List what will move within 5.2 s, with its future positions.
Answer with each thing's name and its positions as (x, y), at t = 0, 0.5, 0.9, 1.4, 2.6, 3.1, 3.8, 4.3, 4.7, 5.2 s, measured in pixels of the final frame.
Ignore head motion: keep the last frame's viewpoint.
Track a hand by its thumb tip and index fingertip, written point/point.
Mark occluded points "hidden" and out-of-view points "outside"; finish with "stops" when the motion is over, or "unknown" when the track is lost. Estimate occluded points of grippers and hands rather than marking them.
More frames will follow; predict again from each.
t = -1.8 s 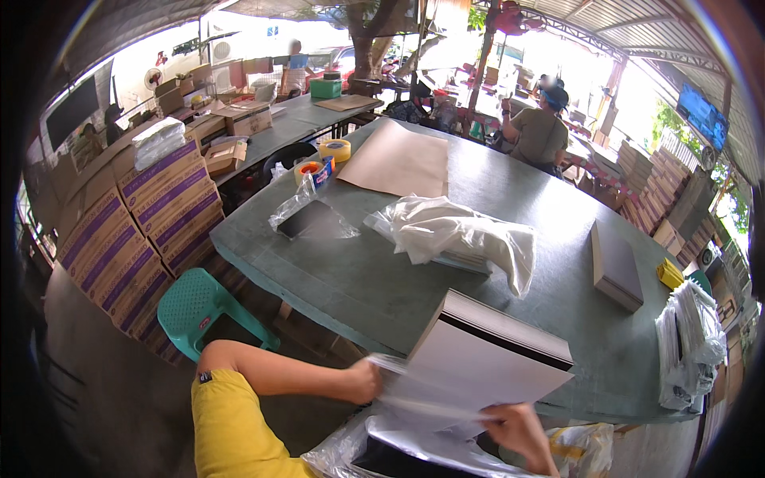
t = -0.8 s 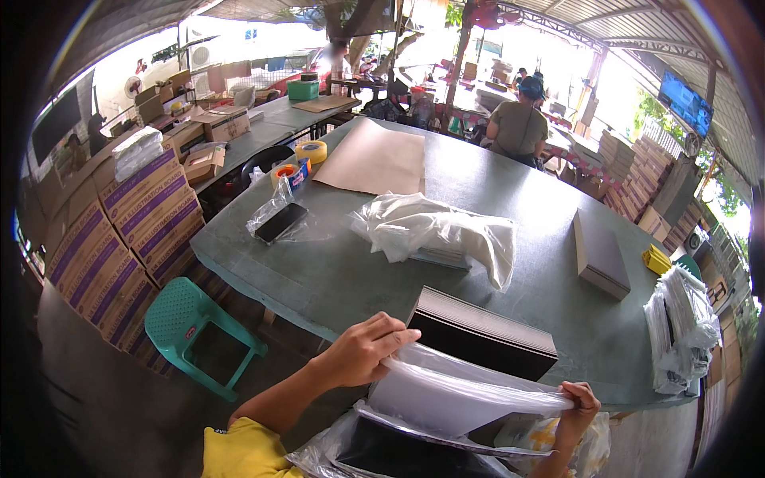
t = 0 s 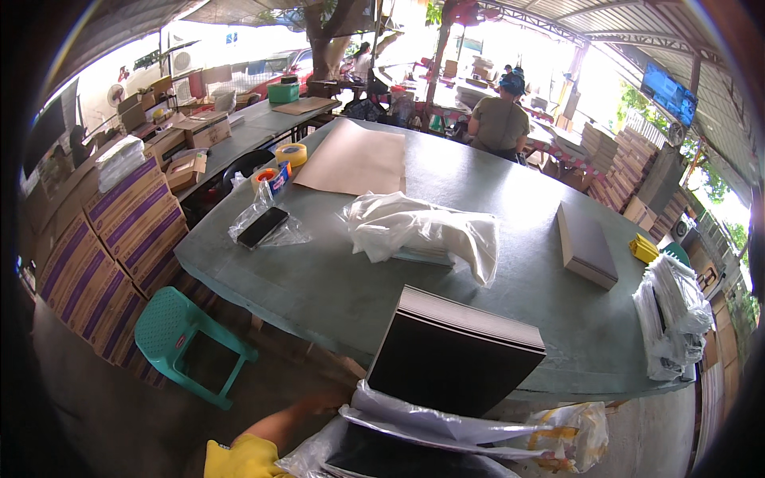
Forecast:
black and white board: (442, 424) (433, 455) (401, 457) (406, 457) (398, 450) (428, 465) stops
clear plastic bag: (442, 422) (435, 453) (389, 454) (395, 453) (393, 447) (420, 463) stops
clear plastic bag: hidden hidden hidden hidden (459, 197) (396, 408) (430, 351) (437, 361) (432, 367) (423, 375)
left hand: (344, 414)/(350, 410) (340, 423)/(361, 427) (363, 416)/(374, 417) (338, 365)/(339, 363) (452, 174)/(451, 183) (407, 422)/(424, 415) (356, 303)/(354, 318) (410, 366)/(408, 334) (446, 393)/(451, 366) (437, 376)/(439, 356)
right hand: (455, 433)/(453, 431) (523, 450)/(498, 454) (430, 440)/(426, 437) (434, 436)/(431, 433) (431, 426)/(429, 423) (462, 434)/(451, 427) (499, 380)/(482, 373) (460, 383)/(459, 387) (460, 388)/(450, 383) (450, 393)/(451, 387)

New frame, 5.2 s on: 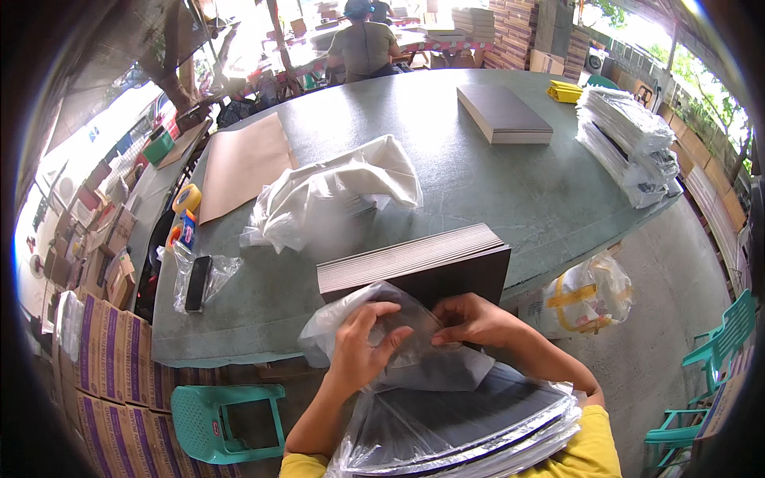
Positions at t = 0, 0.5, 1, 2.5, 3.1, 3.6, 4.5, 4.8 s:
clear plastic bag: (394, 338) (397, 337) (400, 339) (406, 374) (444, 328) (456, 345) (391, 339) (415, 324)
black and white board: (442, 284) (442, 284) (442, 284) (442, 284) (442, 284) (442, 284) (442, 284) (412, 316)
clear plastic bag: hidden hidden hidden hidden hidden (318, 356) (325, 395) (338, 381)
left hand: (406, 333)/(396, 313) (405, 336)/(395, 317) (289, 368)/(293, 373) (394, 353)/(404, 353) (385, 399)/(388, 389) (377, 412)/(376, 414) (274, 339)/(267, 332) (328, 328)/(328, 297)
right hand: (432, 339)/(432, 331) (427, 323)/(435, 323) (482, 284)/(477, 295) (437, 399)/(447, 401) (499, 329)/(501, 328) (496, 305)/(488, 303) (514, 299)/(498, 268) (537, 285)/(516, 257)

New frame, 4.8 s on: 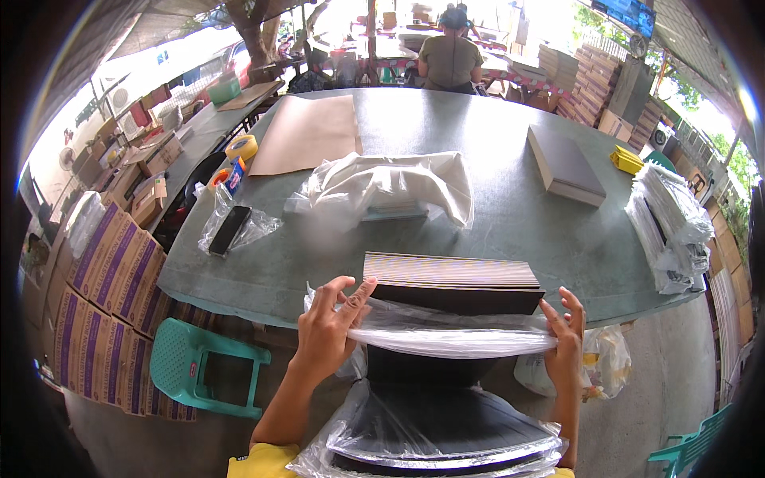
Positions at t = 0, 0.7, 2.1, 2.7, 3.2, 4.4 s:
clear plastic bag: (445, 332) (450, 333) (428, 420) (422, 441) (437, 445) (437, 445)
black and white board: (440, 325) (450, 333) (429, 425) (422, 444) (437, 448) (437, 448)
clear plastic bag: (350, 364) hidden (339, 389) (340, 365) (427, 351) (409, 363)
left hand: (357, 311)/(370, 283) (350, 319)/(370, 294) (350, 379)/(348, 374) (412, 396)/(417, 389) (419, 337)/(418, 319) (393, 368)/(397, 330)
right hand: (555, 333)/(546, 301) (552, 331)/(542, 309) (492, 378)/(488, 377) (436, 409)/(434, 398) (440, 354)/(447, 350) (451, 351)/(448, 344)

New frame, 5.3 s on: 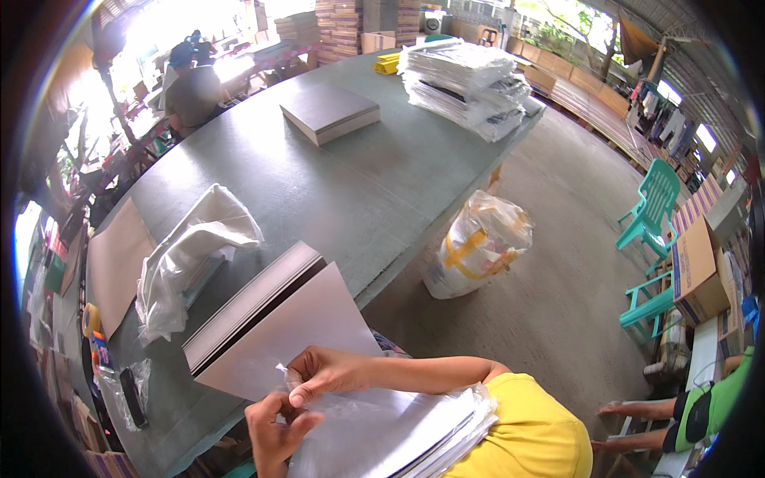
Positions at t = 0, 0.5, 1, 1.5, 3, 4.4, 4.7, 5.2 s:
clear plastic bag: (323, 412) (307, 413) (289, 389) (282, 377) (337, 383) (280, 359) (307, 380) (345, 363)
black and white board: (299, 335) (299, 335) (299, 335) (299, 335) (299, 335) (299, 357) (328, 370) (353, 362)
left hand: (304, 409)/(296, 412) (217, 429)/(222, 433) (190, 415)/(198, 428) (268, 395)/(265, 400) (340, 448)/(324, 443) (219, 411)/(199, 381) (243, 440)/(228, 412) (305, 435)/(307, 431)
right hand: (293, 396)/(300, 397) (284, 381)/(293, 385) (293, 346)/(295, 353) (304, 328)/(323, 352) (373, 368)/(375, 351) (376, 276)/(336, 267) (408, 298)/(380, 281) (390, 332)/(388, 335)

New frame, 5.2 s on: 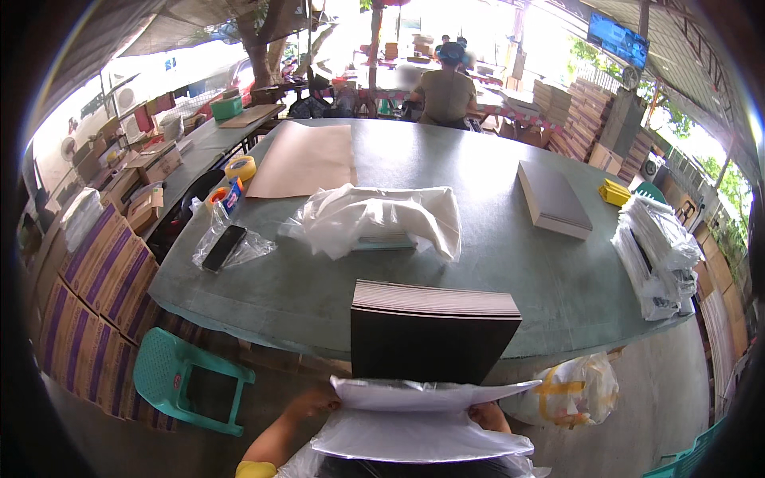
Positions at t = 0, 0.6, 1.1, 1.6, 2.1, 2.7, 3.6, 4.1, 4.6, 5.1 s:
clear plastic bag: (424, 394) (427, 392) (400, 440) (387, 449) (405, 436) (411, 430) (402, 440) (426, 451) stops
black and white board: (424, 398) (428, 395) (411, 438) (405, 451) (412, 442) (419, 435) (413, 442) (432, 449) stops
clear plastic bag: hidden hidden hidden hidden hidden (377, 210) (374, 199) (371, 393) (422, 377) (398, 374)
left hand: (338, 411)/(342, 409) (347, 406)/(346, 411) (337, 405)/(337, 403) (379, 437)/(388, 438) (296, 293)/(297, 292) (387, 210)/(386, 205) (368, 165)/(372, 174) (373, 409)/(378, 399) (351, 361)/(356, 377) (328, 353)/(328, 359)
right hand: (472, 402)/(468, 403) (471, 409)/(467, 408) (474, 397)/(475, 399) (436, 452)/(420, 447) (422, 418)/(422, 420) (428, 417)/(423, 417) (428, 420)/(422, 418) (449, 408)/(441, 399) (513, 348)/(478, 355) (464, 392)/(459, 389)

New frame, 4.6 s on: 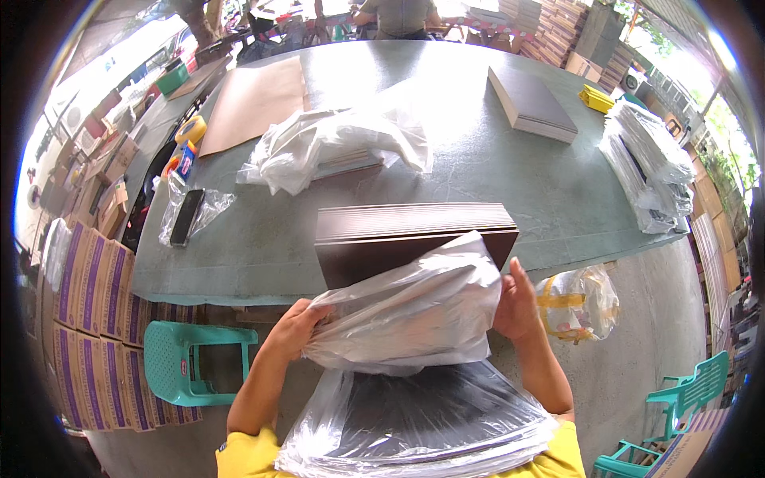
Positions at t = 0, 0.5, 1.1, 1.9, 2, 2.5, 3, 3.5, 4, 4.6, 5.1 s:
clear plastic bag: (406, 311) (380, 310) (371, 305) (366, 311) (382, 309) (352, 293) (340, 288) (432, 352) (430, 324) (411, 331) (350, 288)
left hand: (327, 304)/(337, 320) (301, 300)/(304, 306) (404, 335)/(392, 330) (240, 307)/(240, 301) (297, 319)/(310, 306) (272, 280)/(267, 282) (425, 338)/(427, 323) (391, 358)/(413, 347) (357, 352)/(367, 343) (346, 348)/(340, 341) (252, 267)/(243, 281)
right hand: (505, 266)/(467, 277) (457, 321)/(451, 318) (428, 299)/(418, 312) (477, 282)/(464, 283) (450, 288)/(442, 291) (485, 272)/(478, 285) (438, 315)/(438, 290) (493, 312)/(477, 335) (480, 344)/(484, 316) (480, 360)/(480, 355) (501, 277)/(489, 259)

